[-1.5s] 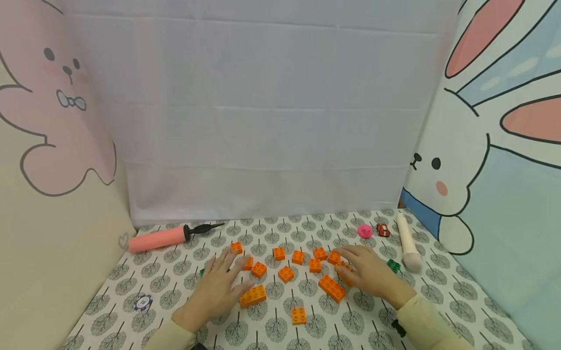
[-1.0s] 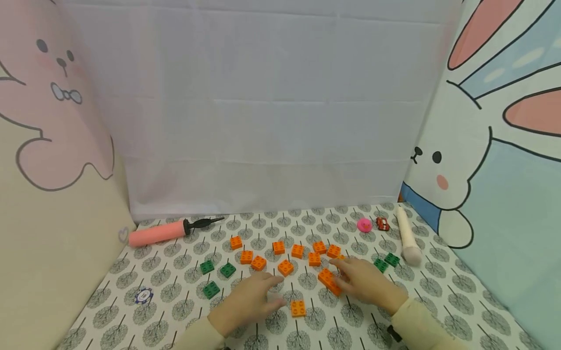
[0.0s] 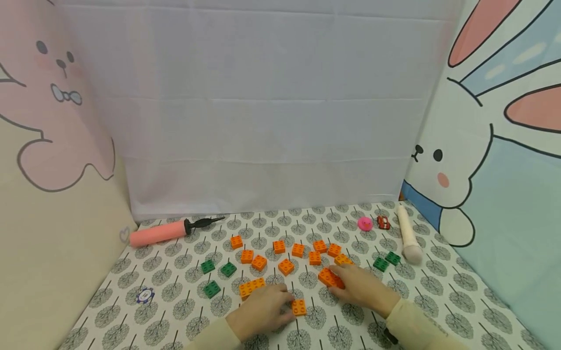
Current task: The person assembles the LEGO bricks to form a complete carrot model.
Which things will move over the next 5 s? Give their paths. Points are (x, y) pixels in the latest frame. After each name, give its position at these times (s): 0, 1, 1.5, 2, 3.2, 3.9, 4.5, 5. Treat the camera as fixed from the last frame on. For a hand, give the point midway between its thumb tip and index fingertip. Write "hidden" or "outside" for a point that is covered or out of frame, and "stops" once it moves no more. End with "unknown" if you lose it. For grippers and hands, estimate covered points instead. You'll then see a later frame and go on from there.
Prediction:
dark orange long brick: (330, 279) (302, 298) (299, 301) stops
light orange long brick: (344, 261) (344, 261) (344, 261) (344, 261) (344, 261) (345, 263) (343, 265) (319, 288)
left hand: (294, 312) (294, 299) (294, 306) stops
right hand: (327, 280) (302, 298) (299, 303) (299, 305) (310, 274) (343, 264) (342, 264) (316, 289)

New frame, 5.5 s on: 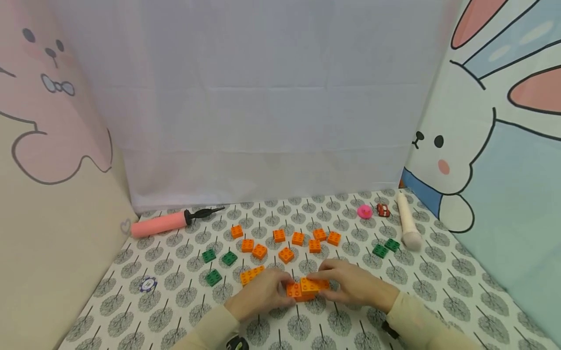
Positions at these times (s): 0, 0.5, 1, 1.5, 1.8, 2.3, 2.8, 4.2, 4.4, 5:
light orange long brick: (252, 275) (252, 275) (252, 275) (252, 275) (252, 275) (254, 275) (255, 275) (288, 287) stops
left hand: (296, 296) (296, 296) (296, 295) (296, 296) (288, 292) (255, 274) (255, 277) (287, 289) stops

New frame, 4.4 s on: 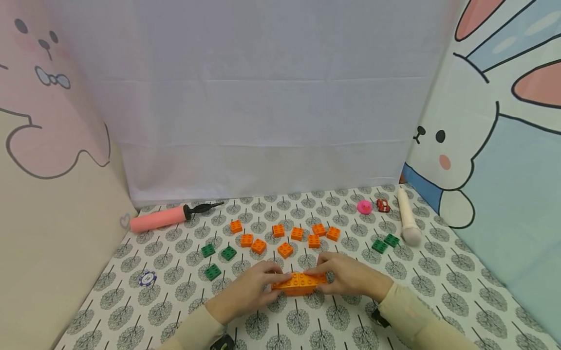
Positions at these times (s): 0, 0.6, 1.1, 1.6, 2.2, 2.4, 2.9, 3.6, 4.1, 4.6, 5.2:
orange square brick: (333, 233) (333, 233) (333, 233) (333, 233) (333, 233) (332, 233) (333, 232) (323, 263) (320, 274) stops
right hand: (309, 281) (309, 280) (309, 280) (309, 281) (328, 230) (328, 230) (330, 232) (320, 263) (318, 275) stops

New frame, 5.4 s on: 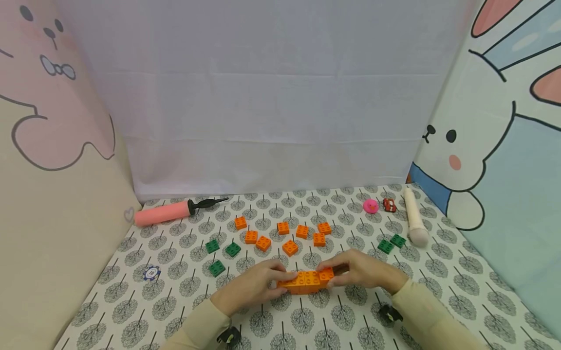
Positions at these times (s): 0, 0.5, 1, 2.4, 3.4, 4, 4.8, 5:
orange square brick: (319, 239) (319, 239) (319, 239) (312, 249) (311, 276) stops
right hand: (320, 277) (321, 277) (318, 243) (308, 249) (307, 275) stops

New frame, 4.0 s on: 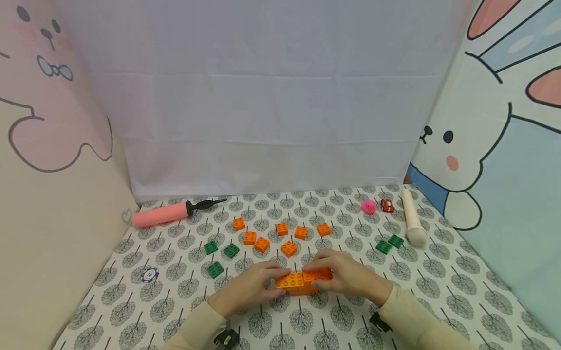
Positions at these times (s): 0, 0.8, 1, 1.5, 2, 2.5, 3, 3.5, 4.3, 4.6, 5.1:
orange square brick: (288, 248) (288, 248) (288, 248) (288, 248) (288, 248) (289, 248) (289, 250) (293, 277) stops
left hand: (287, 281) (288, 282) (288, 282) (289, 281) (291, 247) (292, 250) (291, 250) (291, 278) stops

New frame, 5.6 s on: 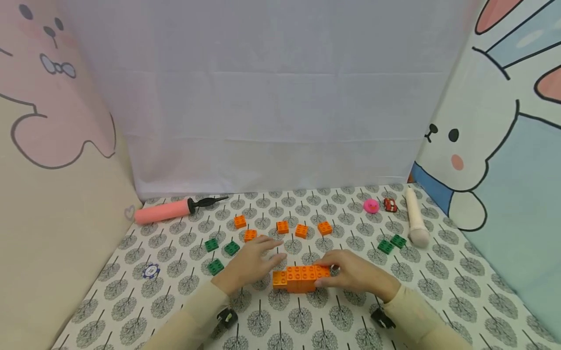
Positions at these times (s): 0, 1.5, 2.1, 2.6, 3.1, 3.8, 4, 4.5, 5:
orange square brick: hidden (266, 245) (278, 275) stops
left hand: (284, 251) (271, 245) (280, 274) stops
right hand: (311, 274) (312, 274) (312, 274) (312, 274) (312, 273) (312, 273) (311, 273) (311, 274) (309, 255)

